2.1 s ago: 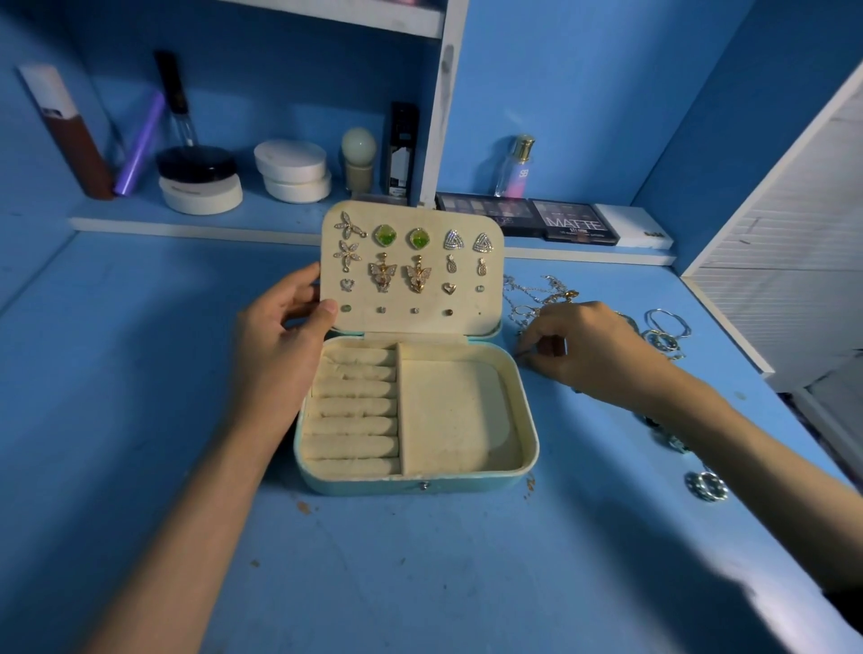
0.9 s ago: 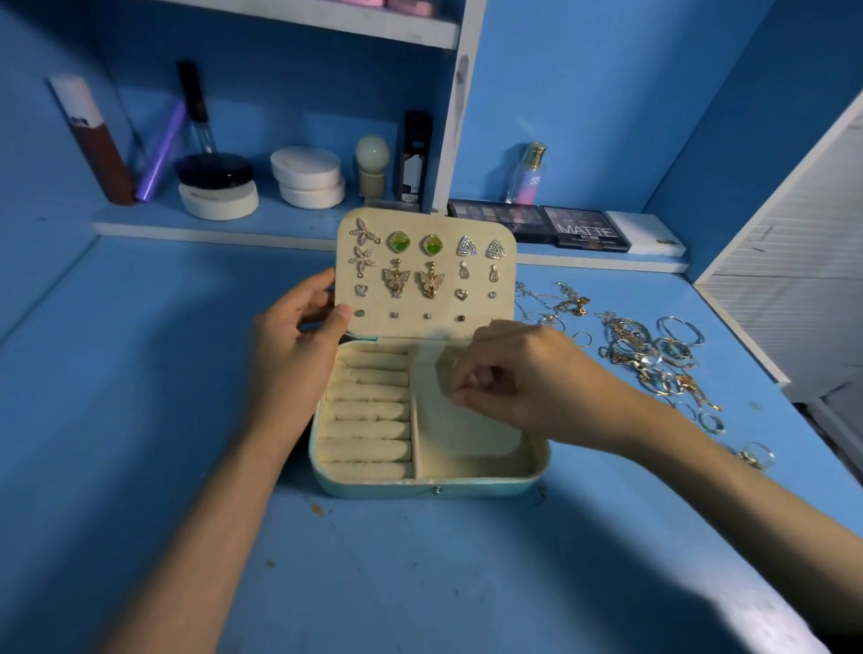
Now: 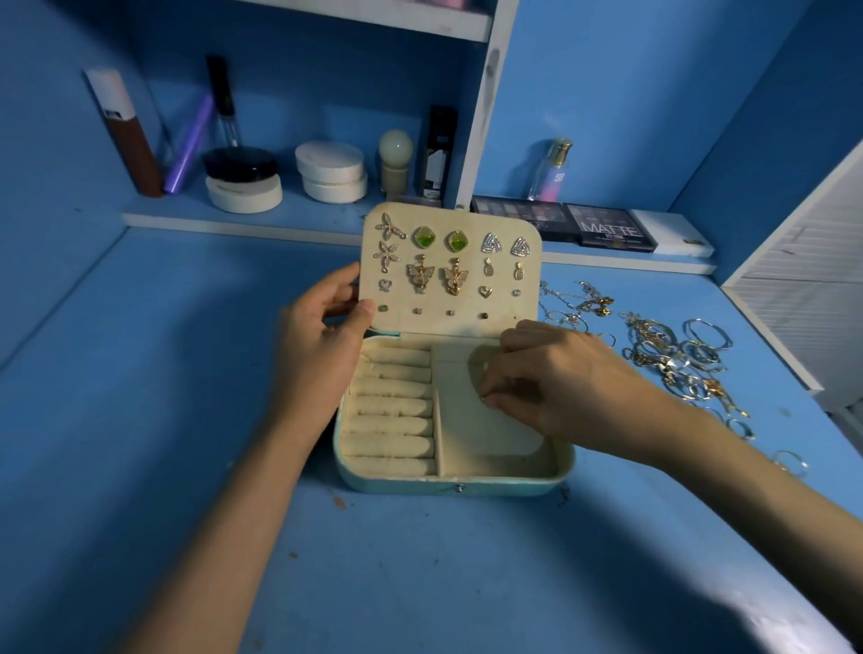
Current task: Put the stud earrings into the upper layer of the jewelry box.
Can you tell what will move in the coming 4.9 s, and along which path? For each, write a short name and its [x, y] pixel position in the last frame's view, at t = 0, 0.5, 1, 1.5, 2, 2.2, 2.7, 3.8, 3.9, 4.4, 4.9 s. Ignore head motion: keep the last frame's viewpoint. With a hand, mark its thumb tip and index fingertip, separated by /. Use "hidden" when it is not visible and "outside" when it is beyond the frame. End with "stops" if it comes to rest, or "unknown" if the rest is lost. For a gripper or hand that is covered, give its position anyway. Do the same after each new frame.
cream earring panel of the jewelry box: [450, 271] [451, 272] [453, 270] [456, 272] [452, 314] [462, 345] [463, 361] stops
left hand: [369, 299]/[375, 256] [373, 300]/[380, 258] [371, 292]/[389, 256] [488, 349]/[499, 332] [475, 288]/[490, 304] [485, 321]/[486, 311] [506, 370]/[487, 312] [504, 370]/[481, 307] [505, 372]/[484, 309] [505, 367]/[484, 308] [507, 365]/[493, 311]
right hand: [496, 400]/[492, 401] [490, 253]/[487, 254] [472, 232]/[467, 230] [490, 247]/[493, 247] [523, 298]/[516, 295] [542, 256]/[542, 256] [507, 327]/[495, 333] [495, 334]/[488, 341] [493, 336]/[486, 342] [494, 335]/[484, 343] [487, 335]/[496, 344]

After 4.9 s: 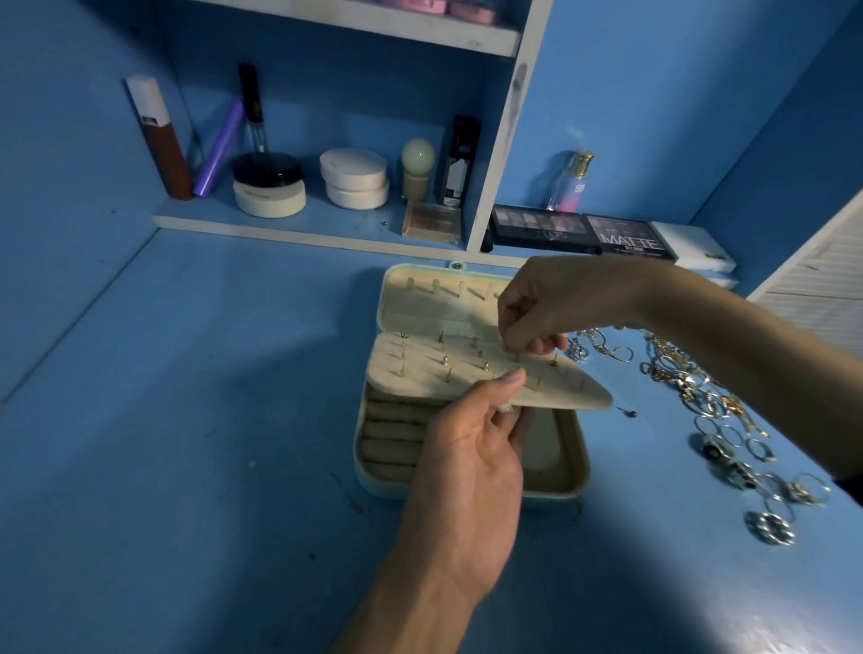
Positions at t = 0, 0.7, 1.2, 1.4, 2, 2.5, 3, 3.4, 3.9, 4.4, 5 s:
cream earring panel of the jewelry box: [481, 371] [487, 356] [486, 291] [479, 283] [475, 285] [473, 283] stops
small dark stud earring: [630, 413] [630, 413] [630, 413] [630, 413] [630, 413] [630, 413] [613, 385] [537, 339] [528, 329] stops
left hand: [528, 379]/[513, 323] [525, 352]/[518, 318] [526, 315]/[524, 305] [506, 322]/[508, 322] [394, 301]/[406, 250] [389, 308]/[390, 256] [388, 307]/[387, 254] [388, 310]/[390, 253] [388, 308]/[387, 251] [386, 308]/[382, 250] [386, 310]/[381, 258]
right hand: [505, 346]/[514, 355] [580, 363]/[567, 342] [567, 325]/[561, 315] [563, 319]/[560, 315] [561, 316]/[547, 311] [620, 406]/[615, 393] [604, 386]/[606, 386] [541, 342]/[541, 342] [532, 329]/[537, 330] [594, 371]/[583, 376] [596, 390]/[590, 394]

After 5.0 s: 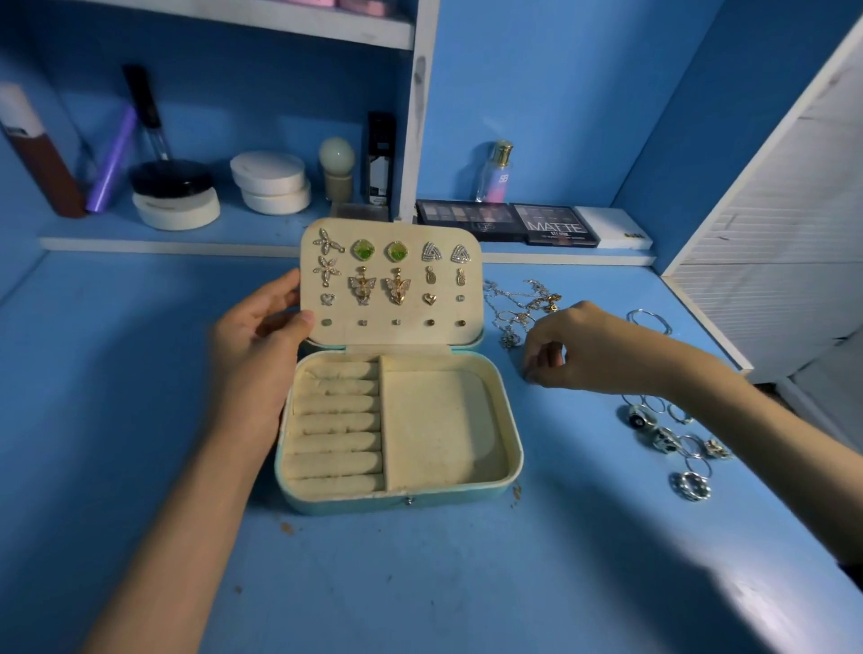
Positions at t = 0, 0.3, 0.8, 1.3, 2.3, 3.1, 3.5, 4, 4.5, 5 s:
cream earring panel of the jewelry box: [392, 283] [393, 283] [393, 283] [393, 283] [396, 280] [398, 287] [407, 333] [406, 374] stops
left hand: [309, 317]/[299, 264] [309, 317]/[296, 258] [310, 317]/[297, 261] [309, 316]/[298, 262] [386, 312]/[398, 287] [473, 333]/[475, 319] [460, 346]/[474, 330] [487, 386]/[468, 329] [495, 398]/[476, 338] [512, 393]/[486, 333]
right hand: [529, 375]/[523, 380] [513, 372]/[510, 374] [525, 367]/[514, 370] [517, 370]/[513, 374] [451, 228]/[443, 229] [474, 255]/[473, 253] [501, 278]/[502, 284] [479, 329]/[474, 334] [477, 338]/[469, 343] [471, 342]/[463, 344]

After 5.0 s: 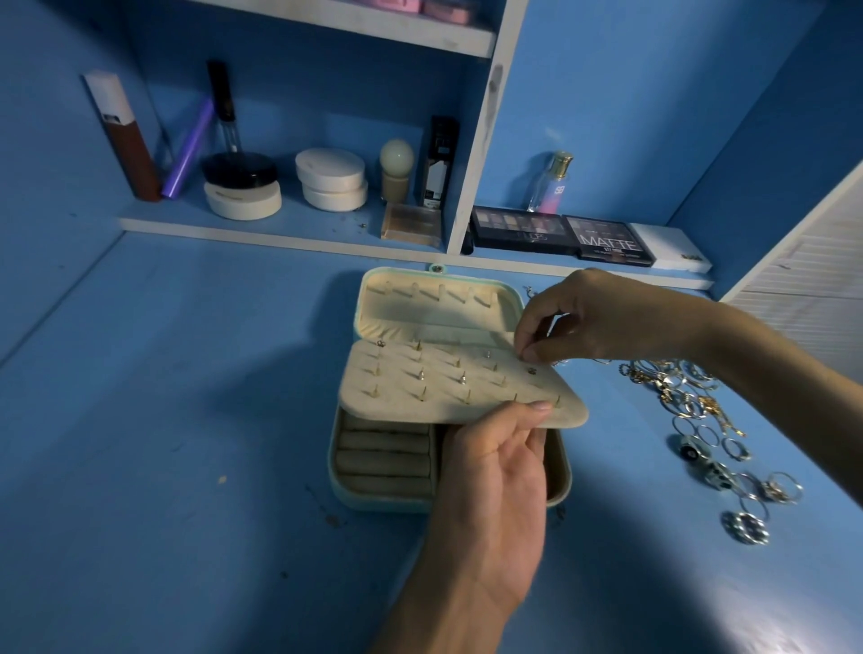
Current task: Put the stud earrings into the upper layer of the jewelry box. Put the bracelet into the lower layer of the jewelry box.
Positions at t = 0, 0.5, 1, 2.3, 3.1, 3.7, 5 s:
cream earring panel of the jewelry box: [460, 383] [461, 381] [461, 380] [465, 332] [455, 287] [459, 292] [458, 310]
left hand: [575, 413]/[553, 349] [570, 409]/[555, 351] [560, 403]/[549, 347] [567, 369]/[544, 332] [446, 312]/[446, 276] [371, 316]/[385, 277] [508, 324]/[531, 306]
right hand: [522, 354]/[515, 356] [523, 355]/[512, 359] [519, 360]/[520, 368] [553, 351]/[544, 343] [533, 320]/[536, 319] [541, 314]/[529, 296] [653, 315]/[642, 305]

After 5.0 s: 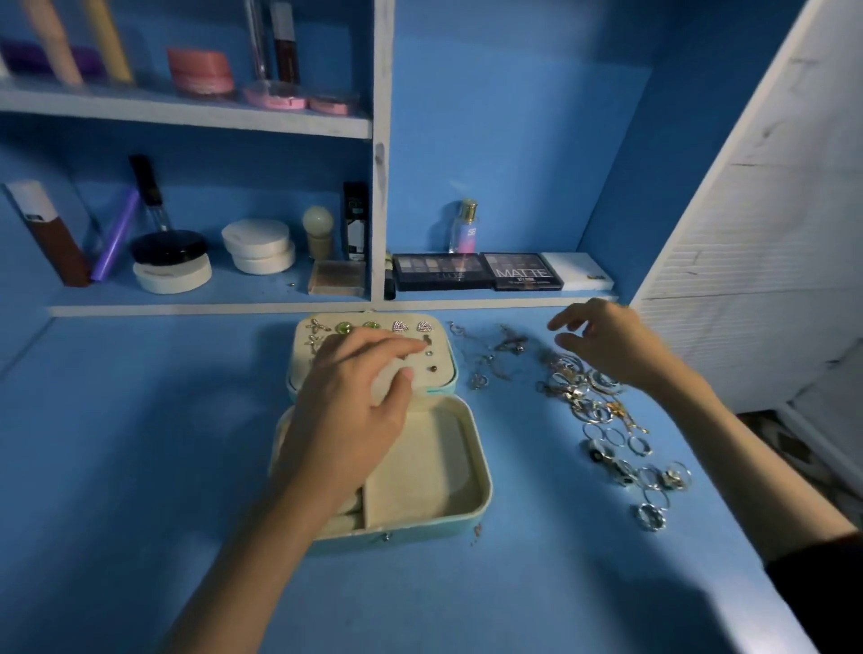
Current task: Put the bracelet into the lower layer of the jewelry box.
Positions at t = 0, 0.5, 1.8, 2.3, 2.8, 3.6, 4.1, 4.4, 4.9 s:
large thin silver hoop: hidden hidden [623, 343] [622, 345] [608, 351] [585, 359] [587, 353] [582, 353] [546, 318]
large thin silver hoop: hidden hidden hidden [565, 368] [550, 372] [533, 365] [537, 359] [531, 360] [513, 327]
left hand: [405, 363]/[426, 343] [556, 375]/[575, 361] [549, 364]/[557, 365] [575, 360]/[574, 355] [560, 355]/[555, 352] [549, 335]/[555, 342] [538, 336]/[551, 325] [537, 334]/[552, 326] [507, 335]/[525, 316]
right hand: [557, 334]/[548, 326] [582, 371]/[590, 342] [612, 332]/[610, 327] [610, 331]/[607, 328] [597, 334]/[592, 331] [565, 343]/[564, 362] [579, 334]/[573, 358] [574, 334]/[574, 363] [542, 304]/[545, 324]

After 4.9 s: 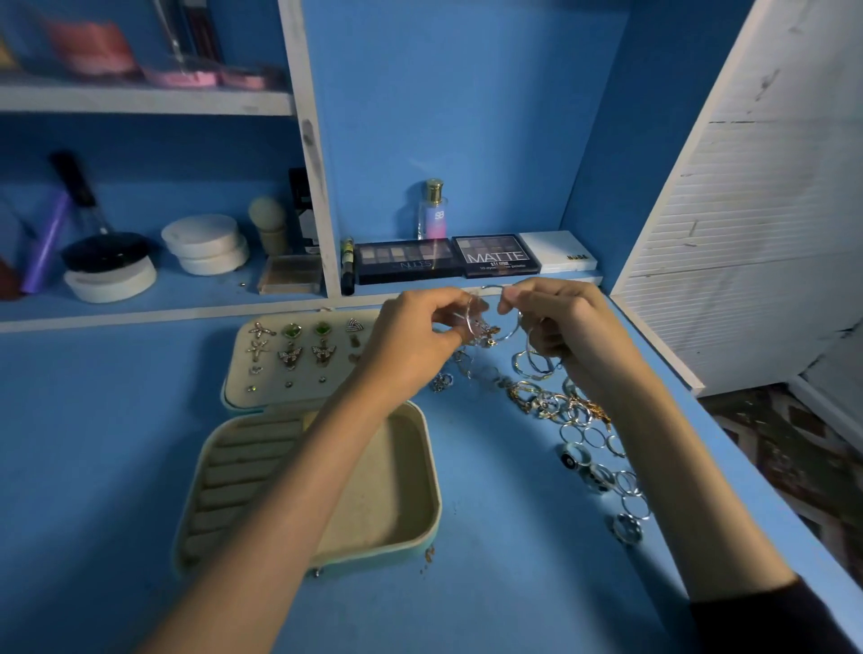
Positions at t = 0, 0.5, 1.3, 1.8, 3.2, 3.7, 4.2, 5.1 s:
large thin silver hoop: [494, 313] [498, 307] [511, 317] [510, 323] [507, 288] [509, 290] [505, 289] [506, 304]
large thin silver hoop: [476, 320] [478, 315] [481, 341] [477, 347] [499, 342] [500, 346] [539, 362] [536, 361]
left hand: [469, 330]/[487, 307] [496, 341]/[473, 306] [478, 318]/[484, 308] [475, 316]/[481, 312] [495, 315]/[501, 304] [488, 306]/[497, 301] [495, 309]/[500, 298] [496, 321]/[507, 322]
right hand: [503, 294]/[505, 316] [512, 286]/[508, 309] [521, 289]/[528, 322] [518, 302]/[535, 330] [518, 287]/[524, 325] [518, 290]/[530, 329] [511, 298]/[526, 330] [510, 314]/[528, 340]

